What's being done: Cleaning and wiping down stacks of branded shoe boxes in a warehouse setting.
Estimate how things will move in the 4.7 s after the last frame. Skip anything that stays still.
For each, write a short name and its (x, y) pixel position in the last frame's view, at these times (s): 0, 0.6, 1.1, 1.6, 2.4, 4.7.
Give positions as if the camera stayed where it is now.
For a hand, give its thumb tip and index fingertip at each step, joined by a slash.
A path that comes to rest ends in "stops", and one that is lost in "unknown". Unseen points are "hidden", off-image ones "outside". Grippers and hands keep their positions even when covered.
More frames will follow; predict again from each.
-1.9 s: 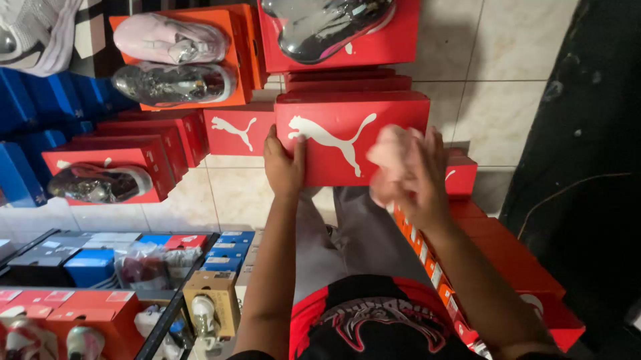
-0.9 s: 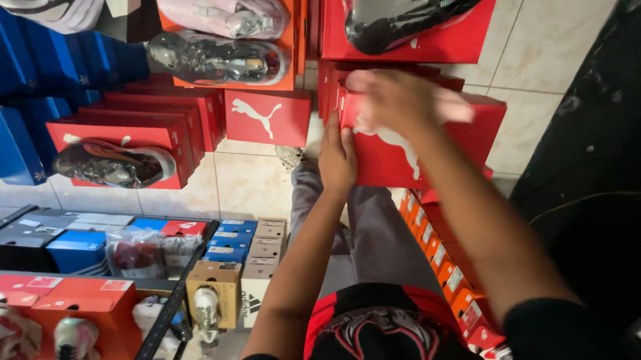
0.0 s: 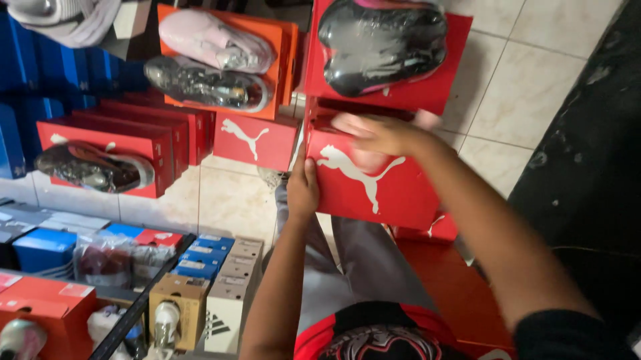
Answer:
pink cloth: (379, 138) (355, 134) (342, 130) (403, 146) (362, 154) (414, 204)
red Puma shoe box: (376, 178) (377, 176) (373, 176) (372, 172) (379, 171) (379, 165)
left hand: (309, 156)/(304, 138) (307, 158)/(302, 139) (306, 157)/(302, 139) (305, 154)/(301, 136) (289, 153)/(303, 131) (331, 146)/(316, 131)
right hand: (351, 144)/(352, 121) (331, 150)/(329, 125) (324, 149)/(320, 123) (390, 154)/(394, 139) (326, 172)/(319, 146) (374, 203)/(382, 182)

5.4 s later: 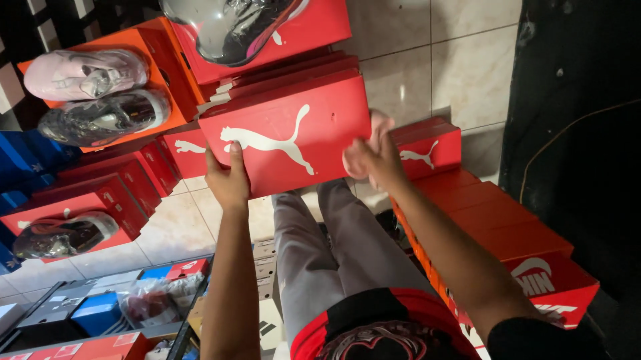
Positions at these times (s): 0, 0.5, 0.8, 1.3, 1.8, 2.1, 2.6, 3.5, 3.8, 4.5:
pink cloth: (369, 148) (372, 153) (369, 136) (317, 89) (258, 110) (256, 154) (227, 142) (210, 146) (228, 196) (219, 227)
red Puma shoe box: (287, 135) (289, 137) (293, 136) (291, 140) (282, 136) (276, 134) (283, 144) (274, 152) stops
left hand: (238, 140)/(210, 135) (237, 142)/(210, 137) (239, 142)/(211, 138) (236, 149)/(209, 138) (215, 150)/(203, 135) (188, 156)/(197, 134) (260, 153)/(228, 138) (211, 156)/(194, 138) (226, 207)/(218, 192) (219, 234)/(221, 230)
right hand: (355, 144)/(364, 129) (355, 142)/(369, 130) (361, 119)/(370, 108) (263, 85)/(281, 92) (231, 134)/(218, 109) (253, 176)/(247, 141) (280, 122)/(284, 84) (267, 133)/(278, 99) stops

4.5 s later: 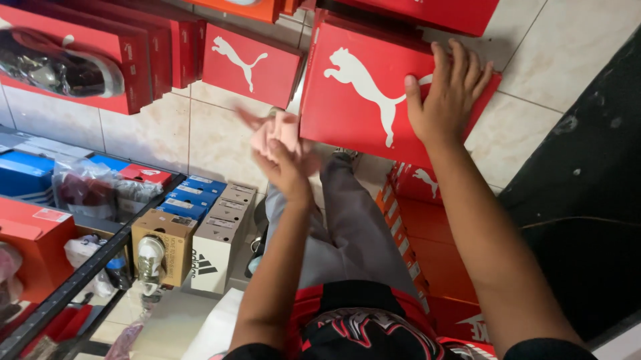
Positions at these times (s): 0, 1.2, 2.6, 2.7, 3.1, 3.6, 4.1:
pink cloth: (278, 138) (456, 178) (399, 162) (421, 172) (467, 172) (459, 170) (399, 179)
red Puma shoe box: (391, 95) (451, 128) (447, 127) (451, 128) (454, 129) (459, 128) (463, 135)
left hand: (278, 146)/(276, 143) (465, 92)/(466, 66) (472, 89)/(463, 66) (473, 91)/(464, 66) (477, 92)/(471, 67) (476, 92)/(477, 68) (479, 97)/(469, 71)
right hand: (411, 73)/(435, 46) (450, 184)/(452, 184) (417, 175)/(428, 167) (449, 183)/(436, 169) (486, 185)/(487, 175) (477, 181)/(468, 172) (426, 181)/(413, 179)

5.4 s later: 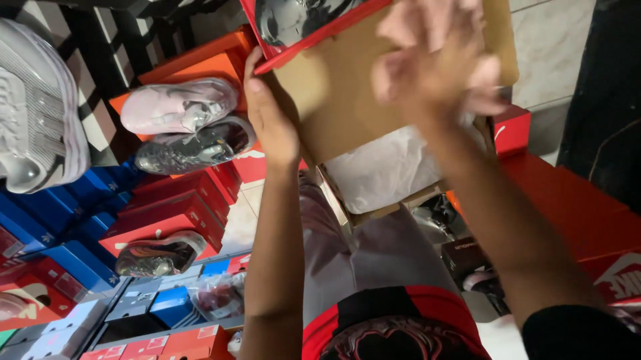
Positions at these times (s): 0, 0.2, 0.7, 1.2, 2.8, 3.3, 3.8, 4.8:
pink cloth: (436, 50) (331, 98) (334, 100) (329, 98) (380, 62) (371, 76) (423, 79) (510, 124)
red Puma shoe box: (386, 110) (390, 99) (392, 97) (389, 100) (391, 90) (390, 102) (424, 115) (429, 132)
left hand: (248, 86)/(255, 53) (242, 84)/(251, 53) (245, 84)/(256, 52) (243, 90)/(253, 55) (252, 85)/(260, 53) (252, 90)/(262, 57) (269, 101)/(276, 62) (353, 156)/(338, 146)
right hand: (405, 56)/(420, 6) (305, 126)/(302, 91) (299, 129)/(314, 82) (303, 119)/(307, 84) (381, 73)/(384, 56) (349, 85)/(377, 61) (434, 85)/(415, 88) (497, 115)/(515, 100)

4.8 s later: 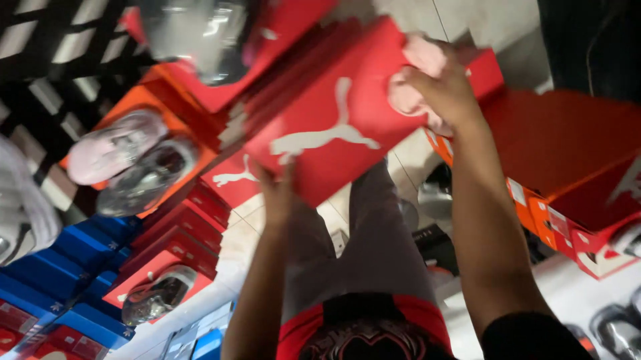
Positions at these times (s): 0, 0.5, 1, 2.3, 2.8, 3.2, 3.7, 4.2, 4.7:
pink cloth: (419, 82) (603, 66) (585, 72) (533, 76) (538, 79) (552, 60) (417, 173) (316, 191) (316, 181)
red Puma shoe box: (335, 115) (502, 93) (513, 98) (486, 99) (492, 100) (500, 109) stops
red Puma shoe box: (232, 178) (232, 178) (232, 178) (232, 178) (232, 178) (232, 178) (232, 178) (250, 205) (272, 195)
left hand: (289, 161)/(276, 156) (471, 134)/(427, 109) (471, 104)/(448, 105) (448, 102)/(448, 101) (460, 99)/(455, 102) (422, 129)/(428, 118) (342, 211)/(341, 210) (272, 207)/(263, 206) (272, 194)/(273, 194)
right hand: (399, 78)/(417, 59) (591, 61)/(584, 34) (579, 80)/(573, 65) (533, 80)/(542, 64) (537, 79)/(547, 64) (555, 47)/(571, 44) (403, 168)/(403, 165) (308, 190)/(312, 183) (312, 178)/(311, 177)

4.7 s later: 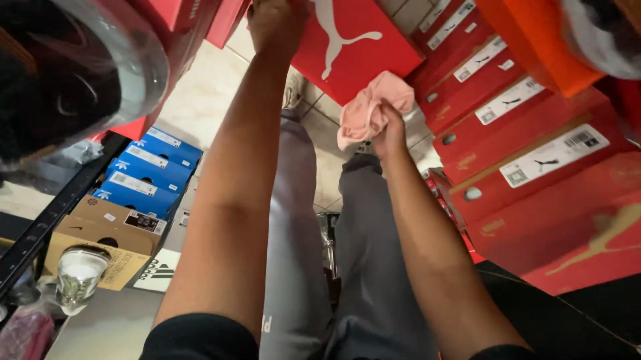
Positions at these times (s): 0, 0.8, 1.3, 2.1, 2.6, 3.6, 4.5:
pink cloth: (373, 108) (387, 252) outside outside outside outside outside
red Puma shoe box: (346, 42) (342, 208) outside outside outside outside outside
left hand: (291, 7)/(286, 6) (262, 222)/(156, 173) outside outside outside outside outside
right hand: (379, 101)/(372, 93) (385, 258)/(388, 248) outside outside outside outside outside

